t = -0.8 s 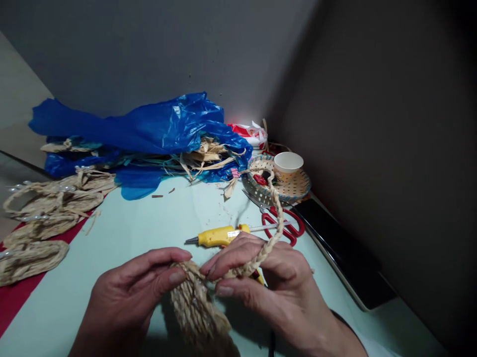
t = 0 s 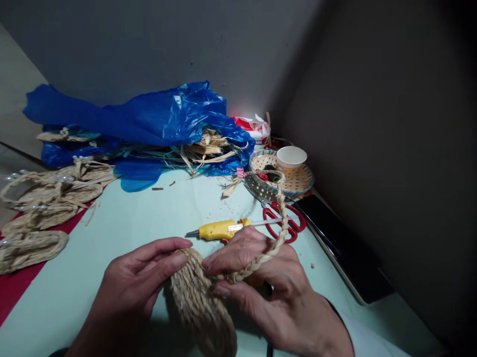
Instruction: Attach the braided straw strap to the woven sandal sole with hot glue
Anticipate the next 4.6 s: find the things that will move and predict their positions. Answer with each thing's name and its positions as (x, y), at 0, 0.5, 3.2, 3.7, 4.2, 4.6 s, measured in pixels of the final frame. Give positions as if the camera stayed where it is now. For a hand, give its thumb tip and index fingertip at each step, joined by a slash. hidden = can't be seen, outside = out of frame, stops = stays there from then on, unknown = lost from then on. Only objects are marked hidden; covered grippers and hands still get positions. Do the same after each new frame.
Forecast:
woven straw sole with braided tail: (203, 301) (192, 279) (278, 265) (271, 244) (279, 248) (283, 258)
left hand: (190, 248)/(189, 249) (184, 239)/(179, 233) unknown
right hand: (214, 286)/(203, 282) outside/(199, 250) (280, 330)/(271, 220) (274, 298)/(281, 213) (283, 301)/(294, 217) (284, 315)/(308, 225)

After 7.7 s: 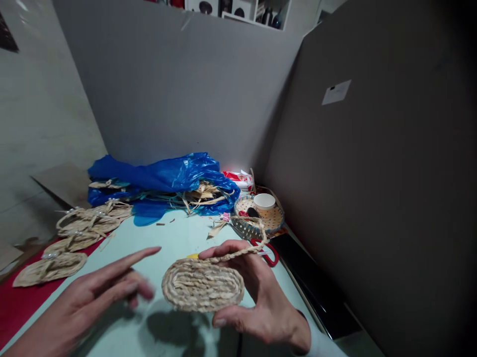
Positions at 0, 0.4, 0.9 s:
woven straw sole with braided tail: (203, 285) (193, 299) (188, 302)
left hand: (142, 267)/(153, 246) (182, 276)/(183, 270) (186, 280)/(185, 282)
right hand: (210, 346)/(218, 257) outside/(199, 276) (207, 290)/(198, 276)

